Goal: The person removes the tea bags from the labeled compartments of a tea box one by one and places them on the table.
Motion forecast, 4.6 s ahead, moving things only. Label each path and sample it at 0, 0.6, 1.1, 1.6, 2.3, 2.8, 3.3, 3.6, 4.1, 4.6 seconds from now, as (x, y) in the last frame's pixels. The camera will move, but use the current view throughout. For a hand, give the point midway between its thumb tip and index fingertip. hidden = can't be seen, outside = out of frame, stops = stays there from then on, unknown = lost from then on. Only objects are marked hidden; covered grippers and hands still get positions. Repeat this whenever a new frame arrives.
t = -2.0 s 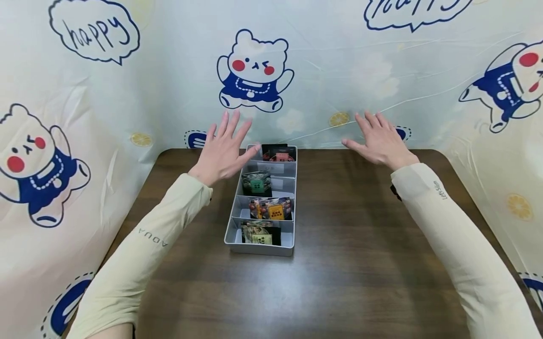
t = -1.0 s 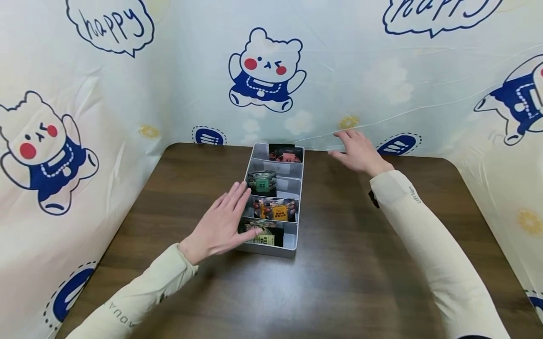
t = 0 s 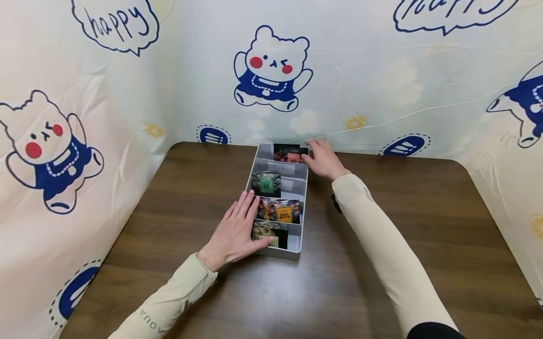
red and black tea bag: (291, 155) (291, 155) (288, 157) (287, 157) (288, 157) (289, 156) (291, 150) (294, 147) (302, 136) (312, 137)
right hand: (296, 148) (287, 149) (288, 150) (286, 152) (286, 153) (288, 150) (291, 143) (296, 138) (307, 126) (319, 124)

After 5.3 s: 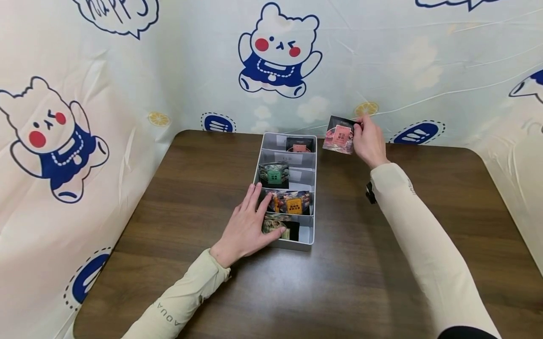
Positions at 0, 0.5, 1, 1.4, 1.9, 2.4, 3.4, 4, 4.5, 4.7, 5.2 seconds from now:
red and black tea bag: (341, 135) (341, 153) (338, 163) (336, 167) (336, 169) (330, 171) stops
right hand: (349, 122) (345, 140) (340, 151) (338, 155) (339, 156) (340, 155) (305, 140) (298, 141) (297, 143) (297, 146) (290, 139)

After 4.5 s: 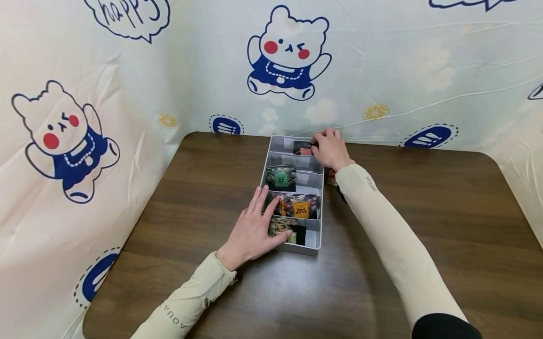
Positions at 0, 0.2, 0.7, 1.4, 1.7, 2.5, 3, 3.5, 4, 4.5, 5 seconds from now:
red and black tea bag: (305, 150) (305, 150) (302, 148) (299, 149) (308, 151) (345, 139) (380, 173) (386, 178) stops
right hand: (305, 146) (305, 148) (298, 142) (292, 145) (304, 150) (348, 129) (378, 162) (384, 166) (385, 166) (368, 153) (322, 151)

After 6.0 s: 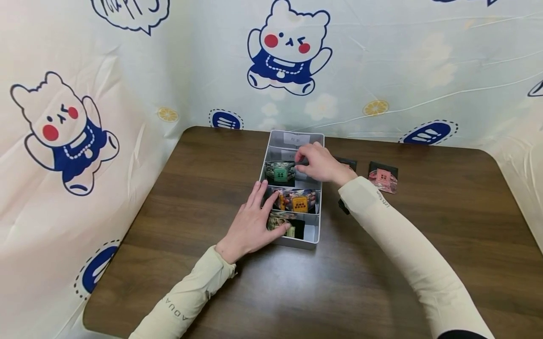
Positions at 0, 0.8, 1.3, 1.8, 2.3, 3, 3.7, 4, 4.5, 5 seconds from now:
green and black tea bag: (280, 173) (280, 175) (278, 175) (281, 176) (296, 159) (344, 152) (349, 187) (343, 199) (341, 206) (339, 206)
right hand: (288, 166) (286, 169) (277, 176) (280, 169) (297, 148) (348, 143) (354, 178) (347, 190) (342, 194) (342, 192)

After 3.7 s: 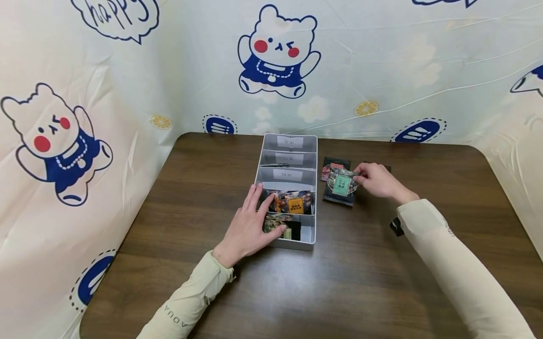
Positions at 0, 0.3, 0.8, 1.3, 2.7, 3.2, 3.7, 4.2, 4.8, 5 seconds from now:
green and black tea bag: (341, 186) (336, 199) (333, 205) stops
white and black tea bag: (274, 166) (274, 166) (274, 166) (274, 166) (274, 165) (274, 163) (276, 160) (285, 154) (313, 141) (327, 144)
right hand: (347, 177) (340, 190) (336, 194) (336, 192) (277, 163) (278, 160) (280, 155) (291, 145) (322, 131) (336, 134)

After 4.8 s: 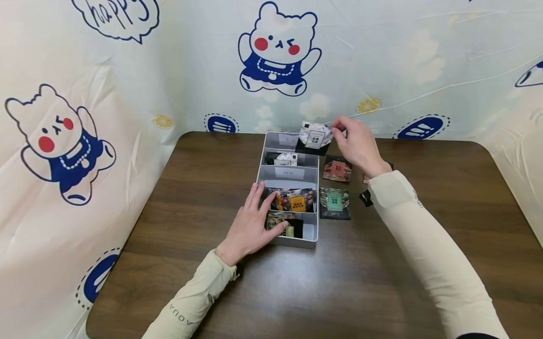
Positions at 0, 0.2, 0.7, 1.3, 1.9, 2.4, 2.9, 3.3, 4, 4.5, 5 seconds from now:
white and black tea bag: (314, 139) (328, 142) (360, 162) (378, 195) (380, 210) stops
right hand: (324, 129) (338, 131) (369, 151) (384, 182) (384, 199) (383, 203) (384, 201) (369, 182) (289, 158) (283, 158) (282, 156)

